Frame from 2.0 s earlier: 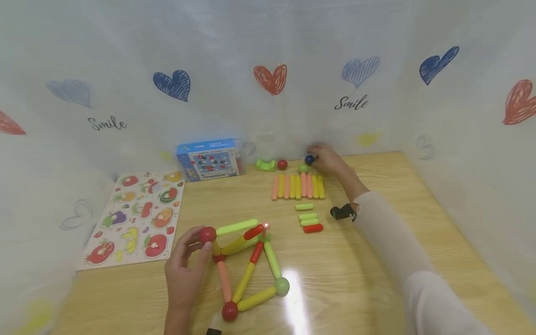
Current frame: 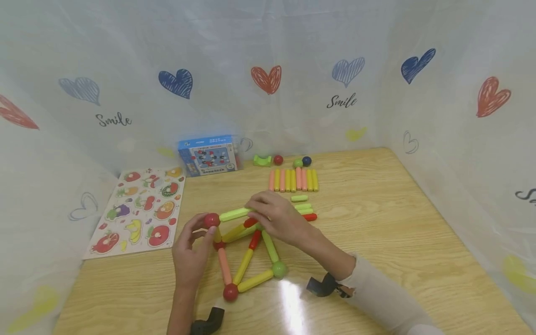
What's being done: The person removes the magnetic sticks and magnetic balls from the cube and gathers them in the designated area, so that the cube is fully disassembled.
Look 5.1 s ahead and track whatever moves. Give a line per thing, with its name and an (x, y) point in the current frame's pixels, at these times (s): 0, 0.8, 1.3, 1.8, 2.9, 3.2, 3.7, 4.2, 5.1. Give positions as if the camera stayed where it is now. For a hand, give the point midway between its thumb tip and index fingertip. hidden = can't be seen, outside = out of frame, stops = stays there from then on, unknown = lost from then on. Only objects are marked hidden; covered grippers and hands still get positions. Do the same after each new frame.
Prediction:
long green magnetic stick: (236, 214) (328, 170) (323, 178) stops
short red magnetic stick: (250, 222) (250, 222) (250, 222) (250, 222) (263, 230) (298, 218) (306, 225) hidden hidden
long pink magnetic stick: (261, 218) (261, 218) (261, 218) (261, 218) (261, 218) (261, 218) (261, 218) (261, 218) (285, 230)
right hand: (244, 214) (330, 172) (325, 185) (314, 192) (264, 233) (298, 223) (312, 226) (259, 218) (284, 233)

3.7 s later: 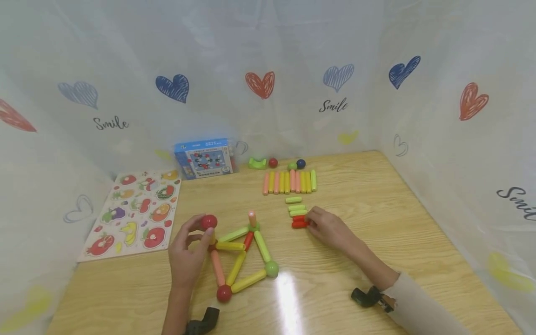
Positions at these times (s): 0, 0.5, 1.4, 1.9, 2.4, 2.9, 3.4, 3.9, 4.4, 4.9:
long pink magnetic stick: (253, 220) (253, 220) (279, 229) (317, 177) stops
long yellow magnetic stick: (230, 246) (230, 246) (230, 246) (230, 246) (230, 246) (230, 246) (223, 244) (230, 236) (304, 183) (327, 176)
right hand: (305, 226) (254, 218) (278, 233) (317, 183) (321, 185) (282, 209) (239, 249) (245, 240) (309, 189) (329, 180)

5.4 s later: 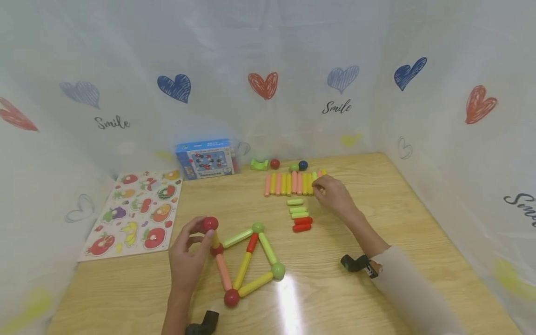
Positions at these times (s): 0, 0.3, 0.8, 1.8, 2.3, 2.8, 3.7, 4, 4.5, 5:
red magnetic ball: (210, 224) (212, 227) (211, 230) (310, 158) (315, 157) (312, 161) (319, 166) stops
long yellow magnetic stick: (215, 239) (216, 240) (215, 239) (215, 236) (215, 235) (215, 233) (216, 234) (219, 234) (240, 234) (244, 235)
green magnetic ball: (278, 270) (278, 270) (278, 270) (278, 270) (278, 270) (278, 270) (278, 270) (281, 270) (300, 277) (300, 277)
magnetic stick-and-ball frame: (239, 258) (238, 259) (237, 264) (238, 257) (239, 256) (239, 255) (238, 256) (241, 255) (256, 259) (259, 261)
left hand: (204, 228) (207, 230) (206, 231) (208, 230) (207, 231) (207, 232) (216, 239) (221, 242) (236, 245) (240, 245)
right hand: (311, 190) (264, 213) (204, 235) (307, 159) (313, 161) (311, 160) (295, 228) (282, 265) (258, 240) (242, 233)

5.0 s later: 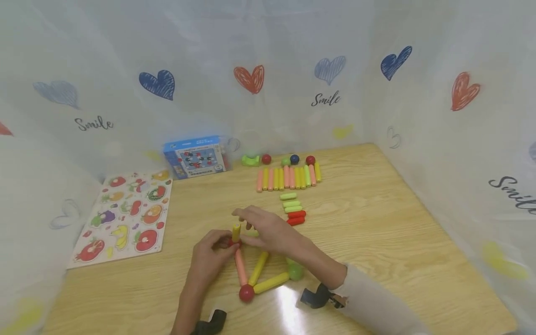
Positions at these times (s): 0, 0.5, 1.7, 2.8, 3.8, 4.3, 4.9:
long yellow magnetic stick: (236, 233) (268, 178) (323, 170) stops
green magnetic ball: (296, 271) (296, 271) (296, 271) (293, 268) (300, 261) (322, 195) (321, 146)
magnetic stick-and-ball frame: (253, 258) (254, 253) (254, 254) (253, 250) (250, 244) stops
right hand: (235, 230) (275, 182) (322, 179) (289, 273) (289, 265) (316, 195) (320, 150)

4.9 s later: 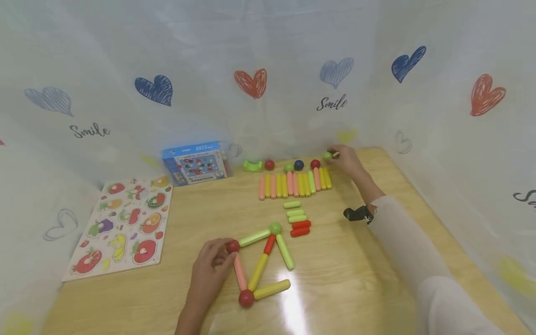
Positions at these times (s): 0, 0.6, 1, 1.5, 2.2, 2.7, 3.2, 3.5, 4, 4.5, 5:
green magnetic ball: (327, 155) (324, 154) (382, 184) (382, 184) (382, 184) (382, 184) (382, 184) (382, 184) (382, 184) (392, 168) (345, 159)
long green magnetic stick: (285, 252) (285, 252) (285, 252) (284, 250) (291, 253) (327, 218) (340, 180) (336, 175) stops
right hand: (326, 155) (326, 154) (323, 182) (288, 258) (296, 260) (331, 226) (342, 186) (339, 179) (345, 181) (379, 165) (339, 158)

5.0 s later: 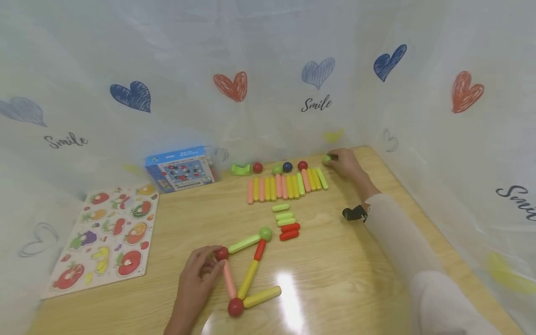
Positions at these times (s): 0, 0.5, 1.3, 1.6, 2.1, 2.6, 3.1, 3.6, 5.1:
green magnetic ball: (327, 160) (306, 158) (309, 160) (313, 163) stops
right hand: (327, 158) (310, 157) (317, 155) (321, 157) (315, 160) (316, 158) (316, 160) (318, 158) (263, 303)

